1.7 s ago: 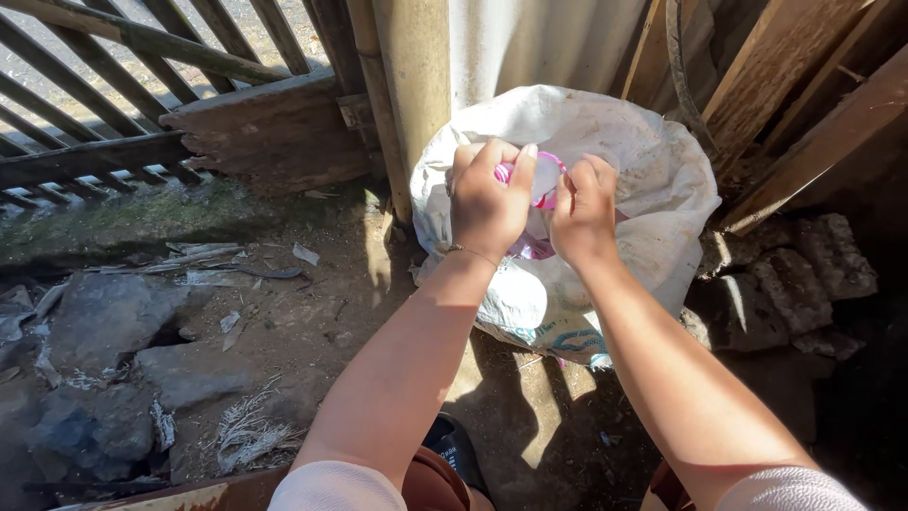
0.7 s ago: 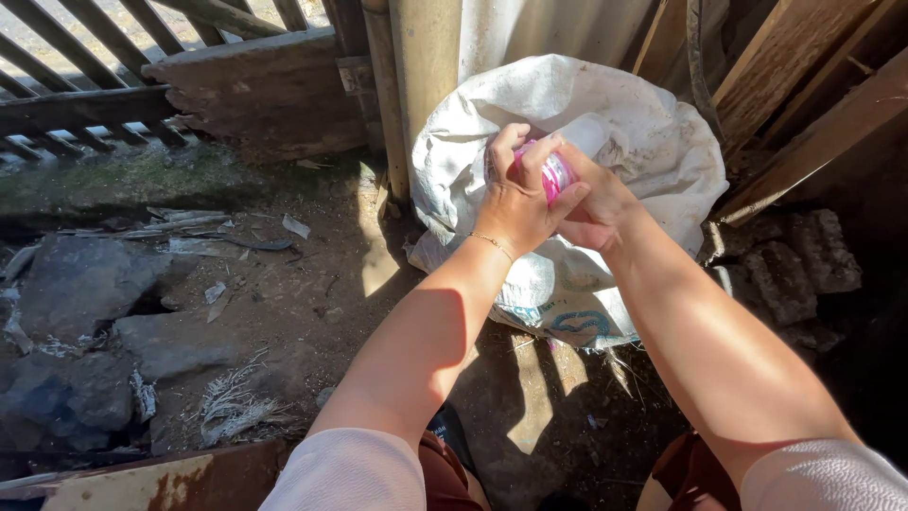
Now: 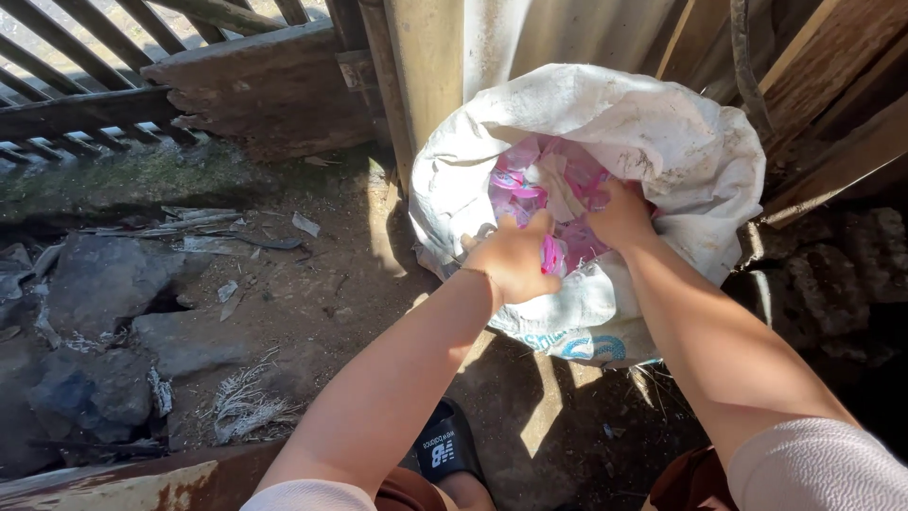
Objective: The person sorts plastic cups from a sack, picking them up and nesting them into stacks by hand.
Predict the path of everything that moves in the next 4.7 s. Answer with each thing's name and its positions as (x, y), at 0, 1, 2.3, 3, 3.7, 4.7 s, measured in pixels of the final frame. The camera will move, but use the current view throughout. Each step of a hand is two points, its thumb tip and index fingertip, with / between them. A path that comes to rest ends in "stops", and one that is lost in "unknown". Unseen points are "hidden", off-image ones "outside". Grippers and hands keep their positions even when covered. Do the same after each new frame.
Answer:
stack of clear plastic cups with pink rims: (548, 253) (520, 211) (538, 193) (515, 174) (545, 186) (562, 221)
clear plastic cup with pink lid: (592, 193) (564, 200) (549, 183) (558, 179) hidden hidden
left hand: (557, 289)/(550, 225) (548, 224)/(528, 208) (526, 196)/(522, 190) (508, 138)/(503, 138) (542, 155)/(539, 148) (495, 169)/(486, 161)
right hand: (595, 210)/(599, 192) (590, 164)/(560, 167) (556, 196)/(566, 160) (576, 178)/(578, 199) (561, 177)/(542, 165) (586, 176)/(560, 187)

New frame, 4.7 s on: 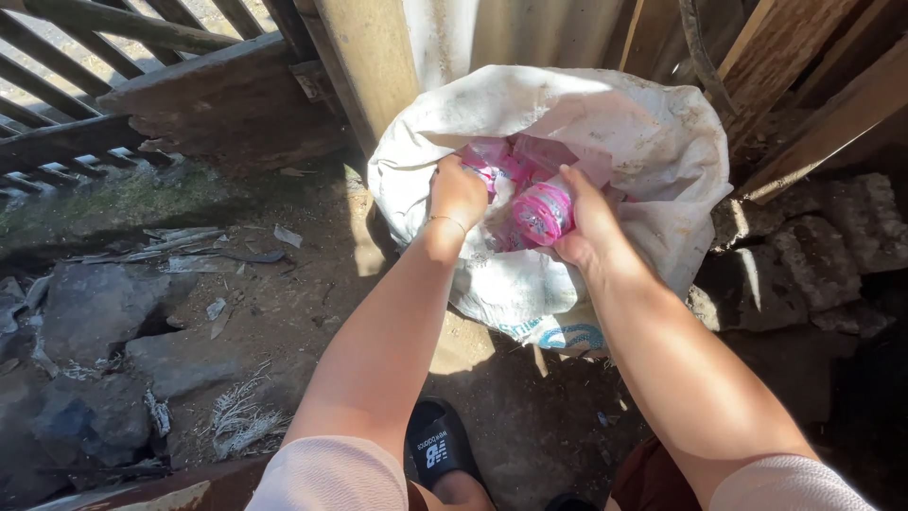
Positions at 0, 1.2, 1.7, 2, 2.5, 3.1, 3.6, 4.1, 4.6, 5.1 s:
stack of clear plastic cups with pink rims: (541, 213) (536, 247) (510, 247) (519, 248) (526, 228) (535, 238) (549, 250) (551, 223) (531, 184) (549, 195)
clear plastic cup with pink lid: (482, 173) (519, 184) (499, 186) (505, 179) (504, 179) (483, 172) (507, 190) (538, 181) hidden hidden
left hand: (469, 165)/(461, 157) (503, 213)/(507, 199) (495, 179)/(491, 171) (513, 206)/(511, 200) (497, 189)/(471, 181) (470, 185)/(463, 174) (503, 220)/(498, 212) (566, 213)/(533, 167) (501, 128)/(507, 142) (514, 128)/(519, 158)
right hand: (560, 165)/(536, 178) (538, 190)/(535, 202) (511, 189)/(509, 199) (526, 187)/(520, 200) (523, 186)/(532, 189) (536, 185)/(528, 170) (542, 190)/(531, 157) (576, 136)/(541, 135) (536, 167)/(532, 141) (541, 178)/(549, 164)

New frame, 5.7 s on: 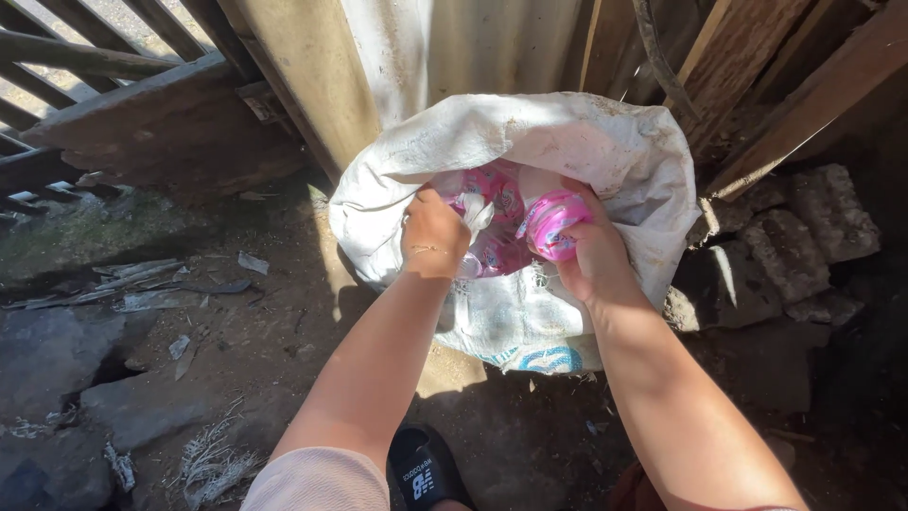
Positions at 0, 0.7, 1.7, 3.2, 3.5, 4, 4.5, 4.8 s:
stack of clear plastic cups with pink rims: (555, 220) (536, 267) (460, 286) (464, 223) (460, 195) (457, 198) (478, 226) hidden
clear plastic cup with pink lid: (468, 213) (454, 210) (448, 212) hidden hidden hidden hidden hidden
left hand: (453, 230)/(426, 206) (418, 177)/(430, 177) (427, 171)/(436, 172) (461, 182)/(478, 176) (505, 199)/(444, 171) (431, 183)/(423, 187) (412, 175)/(416, 186) unknown
right hand: (559, 225)/(563, 178) (534, 268)/(532, 229) (471, 271)/(425, 243) (461, 228)/(479, 186) (489, 166)/(486, 160) (435, 187)/(482, 183) (492, 239)/(524, 190) unknown

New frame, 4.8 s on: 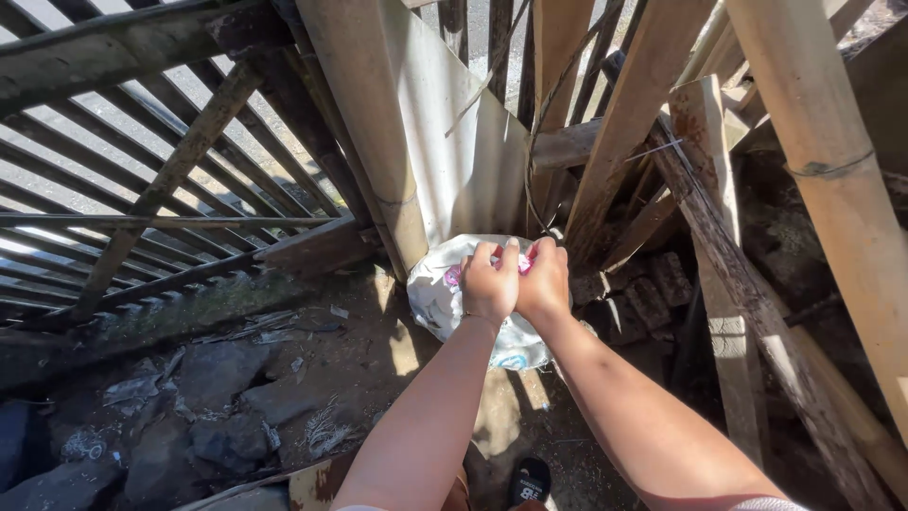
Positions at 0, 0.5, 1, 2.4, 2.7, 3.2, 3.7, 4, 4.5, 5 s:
stack of clear plastic cups with pink rims: (519, 263) (527, 236) (533, 210) (536, 198) (580, 193) (611, 207) (584, 242) (551, 273) (555, 321) (538, 368)
left hand: (514, 243)/(502, 254) (519, 202)/(506, 221) (529, 175)/(514, 203) (475, 115)/(506, 170) (543, 237)/(560, 218) (634, 300)/(588, 258) (584, 323)/(582, 300) (548, 276)/(564, 281) (460, 274)/(474, 273) (484, 316)/(490, 314)
right hand: (501, 265)/(533, 256) (491, 236)/(546, 236) (496, 197)/(552, 215) (599, 131)/(562, 155) (644, 138)/(631, 152) (674, 138)/(609, 166) (631, 196)/(595, 203) (596, 241)/(564, 235) (604, 307)/(588, 304) (574, 347)/(549, 343)

